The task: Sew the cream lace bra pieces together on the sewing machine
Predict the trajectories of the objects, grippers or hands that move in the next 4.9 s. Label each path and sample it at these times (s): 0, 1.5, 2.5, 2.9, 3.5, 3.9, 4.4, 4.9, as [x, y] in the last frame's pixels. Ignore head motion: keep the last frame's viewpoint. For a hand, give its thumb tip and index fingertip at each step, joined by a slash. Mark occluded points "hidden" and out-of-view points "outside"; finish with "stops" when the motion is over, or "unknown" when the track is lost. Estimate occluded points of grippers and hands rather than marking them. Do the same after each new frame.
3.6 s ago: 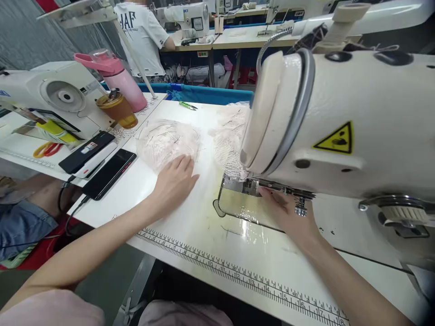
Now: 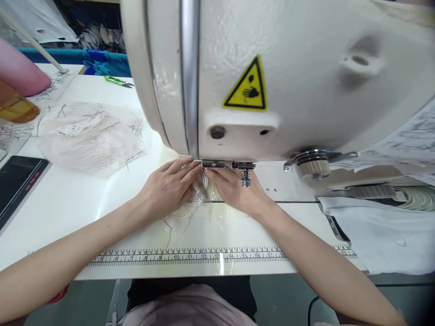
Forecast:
cream lace bra piece: [190, 196] [189, 181] [191, 178] [194, 178] [190, 174] [188, 171] stops
left hand: [193, 182]/[201, 167] [186, 182]/[192, 185] [190, 190]/[206, 174] [191, 188]/[206, 174] [187, 187]/[203, 177] [183, 183]/[199, 173] [188, 187]/[198, 170] [192, 189]/[199, 172]

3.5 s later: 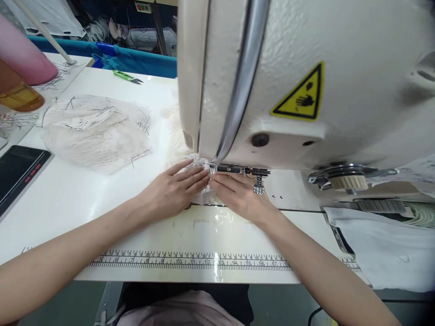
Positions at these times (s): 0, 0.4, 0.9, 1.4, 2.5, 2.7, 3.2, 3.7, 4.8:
cream lace bra piece: [197, 176] [195, 172] [193, 172] [193, 172] [193, 165] [193, 163] [195, 170] [193, 172] [194, 175]
left hand: [193, 189]/[210, 180] [190, 185]/[206, 175] [195, 190]/[204, 172] [198, 192]/[206, 175] [196, 183]/[204, 182] [194, 182]/[201, 179] [192, 190]/[193, 193] [200, 190]/[188, 198] [195, 189]/[189, 196]
right hand: [220, 185]/[211, 186] [215, 184]/[206, 184] [218, 183]/[210, 186] [219, 185]/[211, 185] [218, 182]/[207, 179] [219, 183]/[207, 181] [211, 196]/[206, 194] [208, 197]/[202, 200] [207, 207]/[205, 194]

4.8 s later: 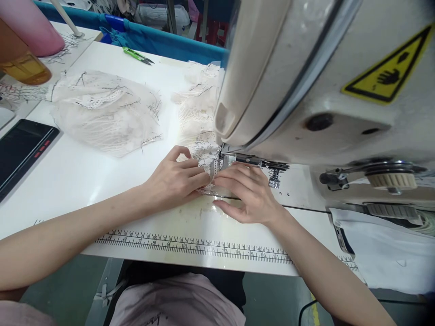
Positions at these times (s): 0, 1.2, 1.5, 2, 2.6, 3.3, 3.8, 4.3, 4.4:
cream lace bra piece: [205, 164] [205, 163] [202, 166] [203, 167] [203, 165] [208, 168] [205, 158] [202, 155] [203, 155]
left hand: [206, 178]/[199, 185] [210, 186]/[211, 181] [206, 191]/[220, 166] [202, 185]/[221, 169] [208, 188]/[222, 166] [212, 186]/[224, 166] [214, 183]/[221, 176] [205, 176]/[208, 172] [204, 173]/[207, 171]
right hand: [216, 196]/[215, 184] [217, 190]/[213, 195] [218, 187]/[212, 193] [212, 190]/[209, 193] [220, 187]/[214, 191] [231, 177]/[232, 182] [230, 176]/[231, 181] [223, 179]/[214, 183] [223, 179]/[214, 183]

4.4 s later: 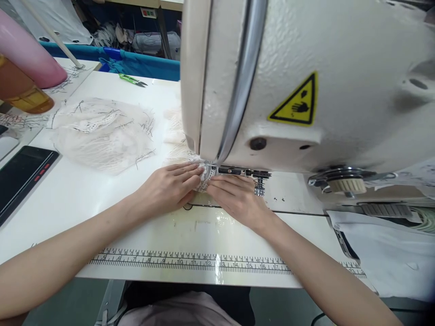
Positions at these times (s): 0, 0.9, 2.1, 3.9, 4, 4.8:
cream lace bra piece: [195, 167] [189, 163] [189, 159] [183, 151] stops
cream lace bra piece: [103, 133] [103, 133] [103, 133] [106, 134] [105, 135] [191, 237]
left hand: [196, 185]/[200, 182] [200, 189]/[210, 177] [203, 187]/[211, 173] [77, 109]/[82, 117] [81, 113]/[86, 118] [199, 226]/[206, 210]
right hand: [215, 189]/[207, 194] [220, 179]/[214, 182] [216, 187]/[212, 177] [225, 179]/[221, 173] [224, 178]/[222, 173] [228, 180]/[216, 176]

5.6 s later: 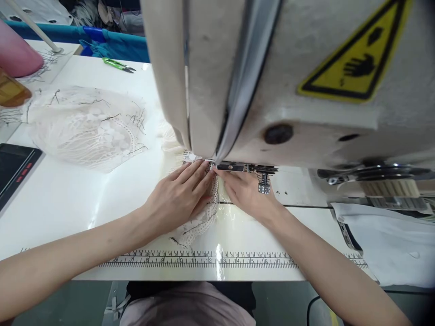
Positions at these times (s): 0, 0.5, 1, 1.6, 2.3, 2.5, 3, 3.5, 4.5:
cream lace bra piece: [196, 206] [195, 205] [195, 196] [198, 188] [197, 187] [197, 187] [197, 187] [195, 183] [191, 177]
left hand: [211, 195]/[216, 173] [212, 195]/[216, 172] [209, 220]/[211, 205] [192, 214]/[190, 202] [200, 196]/[204, 198] [201, 205]/[207, 196] [200, 202]/[210, 193] [193, 195]/[206, 193] [197, 193]/[208, 175]
right hand: [224, 173]/[214, 174] [226, 172]/[213, 171] [236, 180]/[221, 186] [223, 195]/[217, 197] [218, 197]/[215, 200] [219, 196]/[212, 195] [221, 193]/[212, 192] [217, 194]/[209, 195] [216, 186]/[210, 189]

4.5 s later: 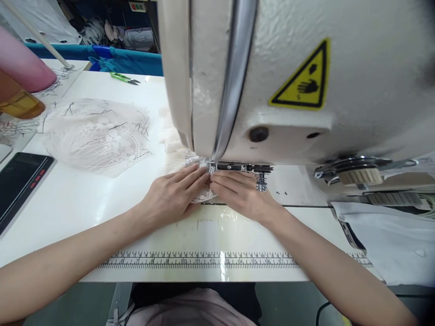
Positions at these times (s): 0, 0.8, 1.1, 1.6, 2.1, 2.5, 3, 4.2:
left hand: [199, 194]/[209, 177] [202, 190]/[214, 176] [200, 191]/[210, 179] [196, 186]/[206, 175] [192, 187]/[202, 179] [195, 188]/[204, 175] [204, 191]/[206, 174] [194, 190]/[209, 180]
right hand: [217, 188]/[211, 190] [221, 178]/[217, 180] [223, 181]/[211, 182] [216, 184]/[206, 186] [212, 186]/[207, 187] [214, 187]/[205, 191] [216, 187]/[206, 190] [222, 181]/[210, 182]

